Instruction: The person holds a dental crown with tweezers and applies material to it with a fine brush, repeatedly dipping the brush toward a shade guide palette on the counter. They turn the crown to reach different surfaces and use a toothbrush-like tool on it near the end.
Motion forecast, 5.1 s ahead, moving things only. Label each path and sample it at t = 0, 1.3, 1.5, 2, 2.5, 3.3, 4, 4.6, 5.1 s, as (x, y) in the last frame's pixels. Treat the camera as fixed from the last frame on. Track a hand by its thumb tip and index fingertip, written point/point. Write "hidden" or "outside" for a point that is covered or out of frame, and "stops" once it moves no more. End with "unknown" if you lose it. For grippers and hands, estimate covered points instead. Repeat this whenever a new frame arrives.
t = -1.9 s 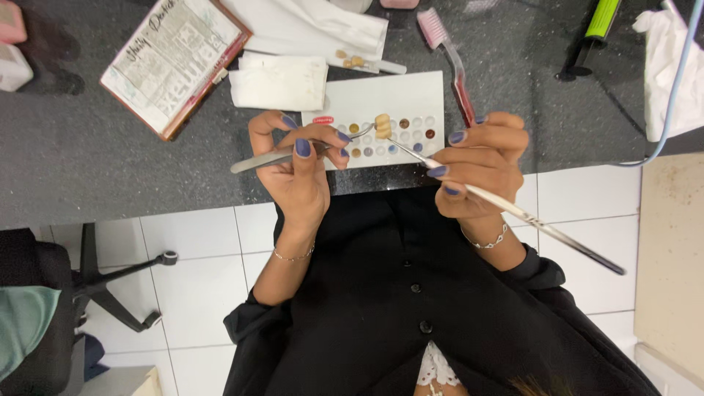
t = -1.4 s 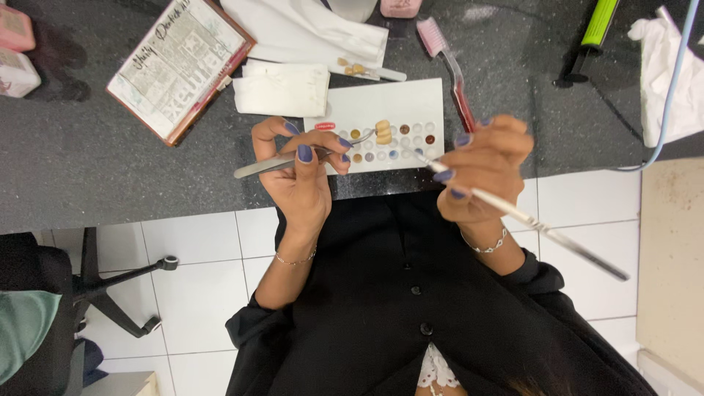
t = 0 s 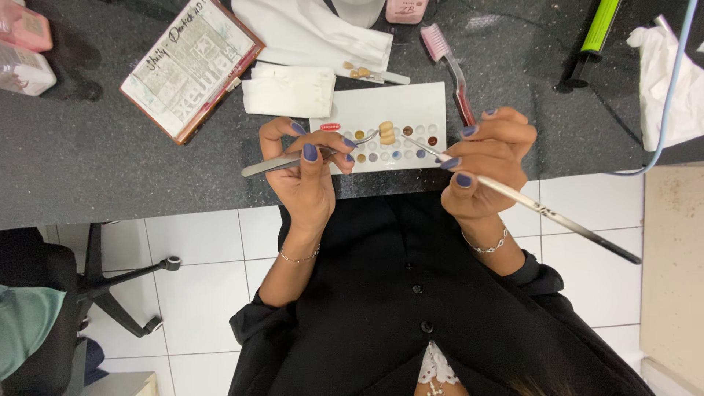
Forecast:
metal tweezers: (308, 154) (299, 161) (294, 159) (295, 160) (298, 157) (301, 158) (300, 159) (302, 150) (304, 152)
beige dental crown: (386, 133) (377, 133) (369, 128) (366, 125) (371, 124) (375, 124) (372, 120) (375, 114) (378, 115)
fine white brush with black end: (519, 198) (481, 140) (476, 130) (483, 114) (482, 113) (488, 113) (484, 113) (513, 152) (504, 143)
left hand: (311, 145)/(301, 132) (300, 145)/(286, 138) (295, 145)/(282, 139) (293, 144)/(283, 140) (297, 143)/(286, 137) (302, 143)/(291, 137) (303, 141)/(291, 135) (308, 134)/(297, 127) (313, 135)/(300, 126)
right hand: (456, 178)/(452, 166) (445, 122)/(453, 113) (441, 112)/(444, 102) (419, 117)/(421, 116) (416, 117)/(418, 117) (423, 115)/(424, 115) (420, 119)/(425, 117) (457, 140)/(460, 127) (444, 131)/(445, 119)

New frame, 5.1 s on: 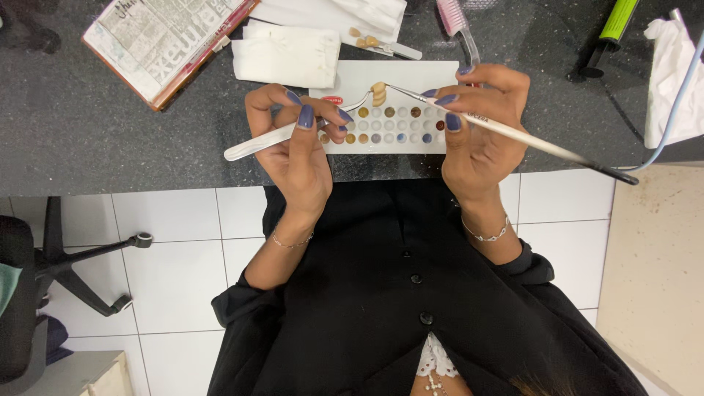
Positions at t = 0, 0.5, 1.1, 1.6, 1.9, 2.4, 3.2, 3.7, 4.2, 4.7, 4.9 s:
metal tweezers: (296, 129) (295, 132) (296, 131) (294, 133) (295, 132) (295, 133) (295, 134) (294, 134) (293, 133) (288, 140) (293, 152)
beige dental crown: (378, 93) (378, 97) (377, 98) (377, 100) (377, 101) (377, 103) (376, 105) (375, 105) (375, 105) (375, 135) (378, 152)
fine white brush with black end: (509, 132) (509, 141) (501, 102) (497, 103) (525, 149) (507, 152) (507, 156) (503, 157) (499, 153) (510, 145) (534, 178)
left hand: (307, 110)/(293, 100) (306, 114)/(291, 104) (303, 113)/(287, 101) (303, 114)/(286, 101) (303, 115)/(286, 101) (304, 114)/(287, 101) (302, 115)/(286, 102) (302, 115)/(285, 103) (302, 116)/(284, 105) (304, 123)/(288, 108) (308, 134)/(294, 119)
right hand: (448, 115)/(450, 102) (449, 126)/(449, 113) (429, 101)/(430, 102) (424, 103)/(427, 103) (462, 124)/(458, 114) (447, 132)/(444, 120) (447, 134)/(443, 122) (445, 133)/(442, 123) (441, 127)/(439, 120) (463, 132)/(461, 124) (473, 167)/(448, 153)

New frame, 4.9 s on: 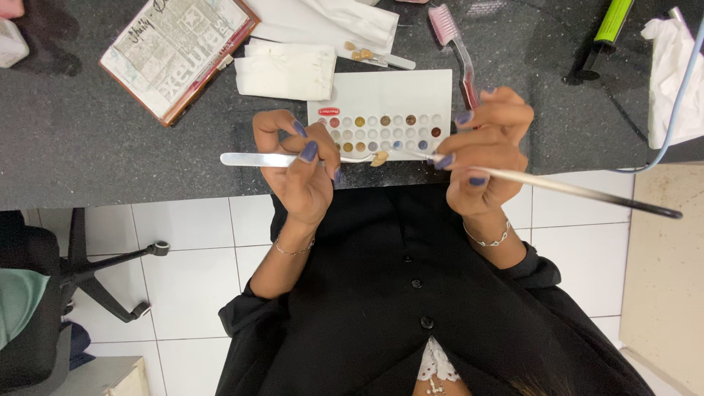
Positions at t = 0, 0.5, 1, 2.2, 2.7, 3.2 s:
metal tweezers: (297, 161) (300, 160) (300, 161) (303, 160) (303, 138) (303, 139)
fine white brush with black end: (533, 180) (530, 183) (534, 187) (540, 193) (516, 216) (526, 219)
left hand: (311, 143)/(297, 129) (315, 145)/(299, 131) (315, 146)/(300, 132) (315, 141)/(300, 129) (295, 116)/(286, 82) (297, 116)/(290, 88)
right hand: (471, 171)/(449, 157) (463, 171)/(444, 162) (464, 177)/(443, 166) (471, 187)/(449, 172) (466, 214)/(451, 189) (473, 216)/(450, 193)

